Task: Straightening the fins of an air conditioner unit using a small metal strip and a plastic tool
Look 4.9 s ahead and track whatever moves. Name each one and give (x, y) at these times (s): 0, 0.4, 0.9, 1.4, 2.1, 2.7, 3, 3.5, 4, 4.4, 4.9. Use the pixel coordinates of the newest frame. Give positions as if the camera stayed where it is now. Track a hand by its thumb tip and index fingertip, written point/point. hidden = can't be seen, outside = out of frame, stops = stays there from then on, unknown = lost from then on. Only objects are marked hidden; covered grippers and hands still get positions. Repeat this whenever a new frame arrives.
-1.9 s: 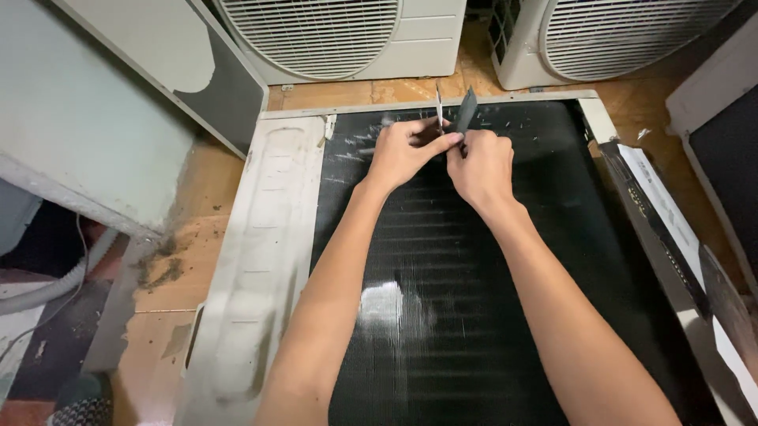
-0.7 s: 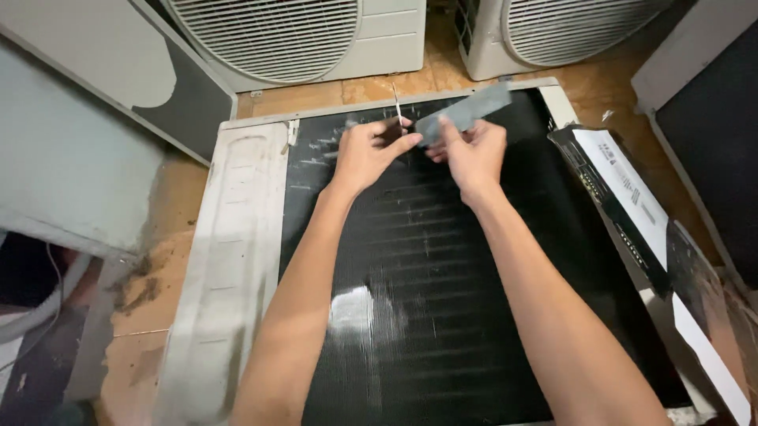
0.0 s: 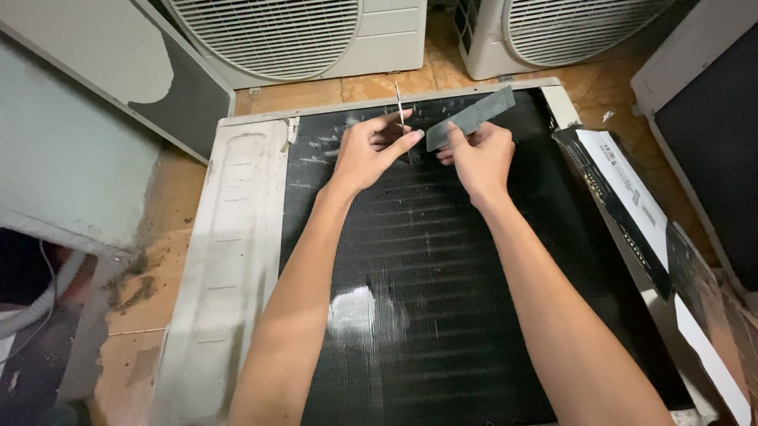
flat grey metal strip: (469, 118) (452, 123) (445, 126) (458, 122) (449, 132) (470, 125) (474, 124) (470, 125) (454, 144) stops
right hand: (451, 127)/(448, 142) (424, 137)/(447, 139) (429, 143)/(445, 160) (444, 131)/(449, 150) (431, 147)/(442, 167) (457, 133)/(457, 149) (457, 132)/(461, 148) (451, 136)/(456, 156) (442, 156)/(454, 177) (442, 158)/(459, 179) (437, 158)/(457, 185)

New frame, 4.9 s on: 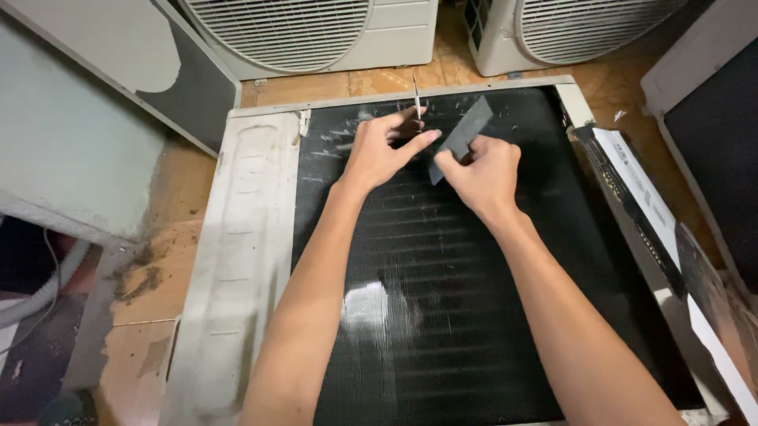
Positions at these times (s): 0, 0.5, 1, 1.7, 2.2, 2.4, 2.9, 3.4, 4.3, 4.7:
flat grey metal strip: (461, 138) (446, 126) (448, 117) (456, 122) (483, 116) (478, 124) (481, 123) (479, 123) stops
right hand: (449, 152)/(469, 180) (445, 142)/(460, 179) (443, 137)/(455, 172) (440, 134)/(445, 170) (469, 123)/(467, 149) (464, 129)/(462, 155) (465, 130)/(462, 150) (466, 129)/(462, 156) (460, 128)/(461, 156) (458, 131)/(457, 152)

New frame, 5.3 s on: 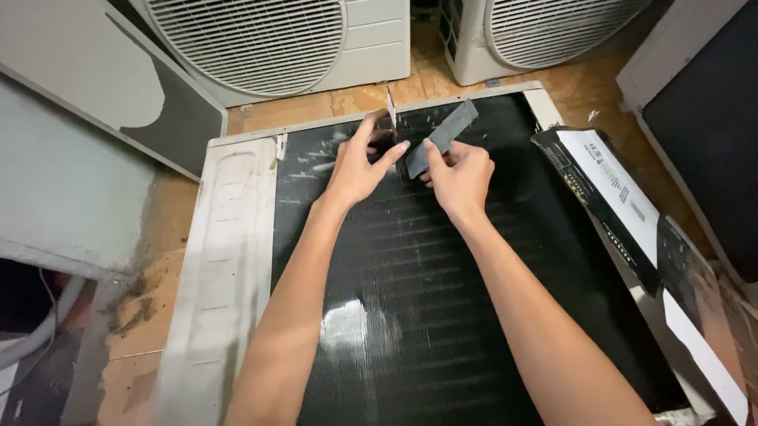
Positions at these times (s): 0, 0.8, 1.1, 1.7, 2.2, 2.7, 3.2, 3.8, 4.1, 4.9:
left hand: (406, 145)/(392, 110) (405, 150)/(394, 115) (405, 152)/(394, 116) (405, 155)/(399, 122) (408, 156)/(400, 122) (406, 154)/(400, 121) (406, 156)/(397, 125) (410, 159)/(397, 128) (404, 156)/(397, 127) (406, 157)/(400, 123)

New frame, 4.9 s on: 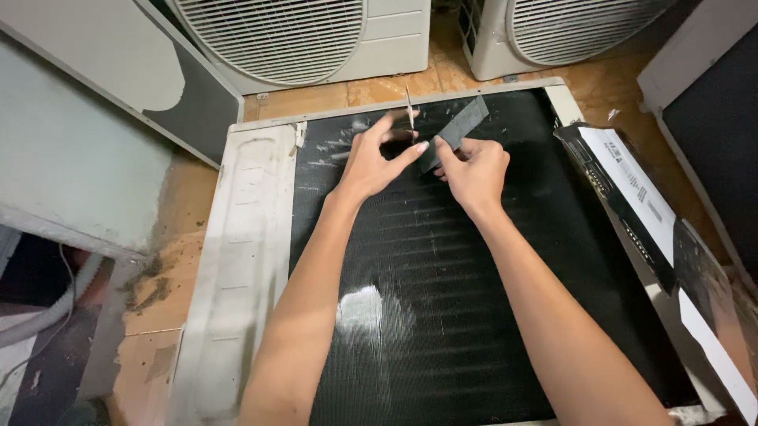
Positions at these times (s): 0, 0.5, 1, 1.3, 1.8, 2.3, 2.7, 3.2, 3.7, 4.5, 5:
flat grey metal strip: (454, 134) (452, 134) (454, 132) (452, 135) (454, 137) (471, 130) stops
right hand: (439, 146)/(443, 169) (438, 146)/(440, 168) (438, 143)/(446, 174) (434, 145)/(444, 174) (435, 146)/(445, 177) (454, 134)/(453, 158) stops

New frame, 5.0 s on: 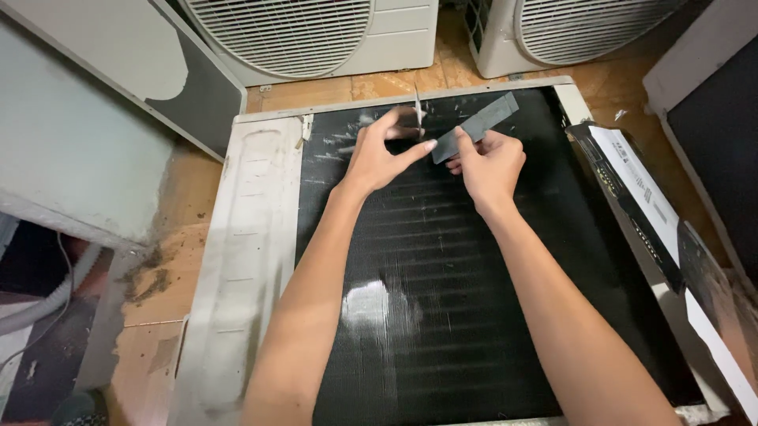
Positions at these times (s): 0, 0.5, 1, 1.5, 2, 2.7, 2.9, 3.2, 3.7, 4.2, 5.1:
thin white and dark plastic card: (419, 112) (406, 107) (408, 110) (406, 106) (408, 109) (416, 105) (416, 107) (418, 108) (414, 111) (412, 114) (406, 121)
left hand: (433, 145)/(424, 115) (424, 133)/(414, 105) (425, 133)/(416, 105) (424, 133)/(414, 104) (425, 133)/(417, 104) (429, 133)/(417, 105) (430, 131)/(421, 105) (429, 133)/(419, 107) (430, 136)/(416, 110) (426, 141)/(422, 108) (417, 148)/(416, 118)

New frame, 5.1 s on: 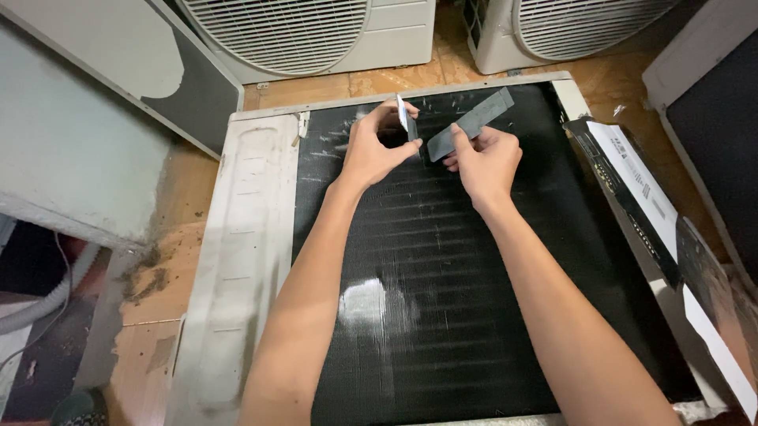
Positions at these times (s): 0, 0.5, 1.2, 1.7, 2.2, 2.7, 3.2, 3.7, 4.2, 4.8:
left hand: (417, 145)/(415, 116) (421, 146)/(419, 115) (421, 145)/(420, 113) (418, 143)/(418, 112) (418, 148)/(416, 118) (416, 147)/(415, 119) (424, 149)/(413, 119) (428, 145)/(414, 117) stops

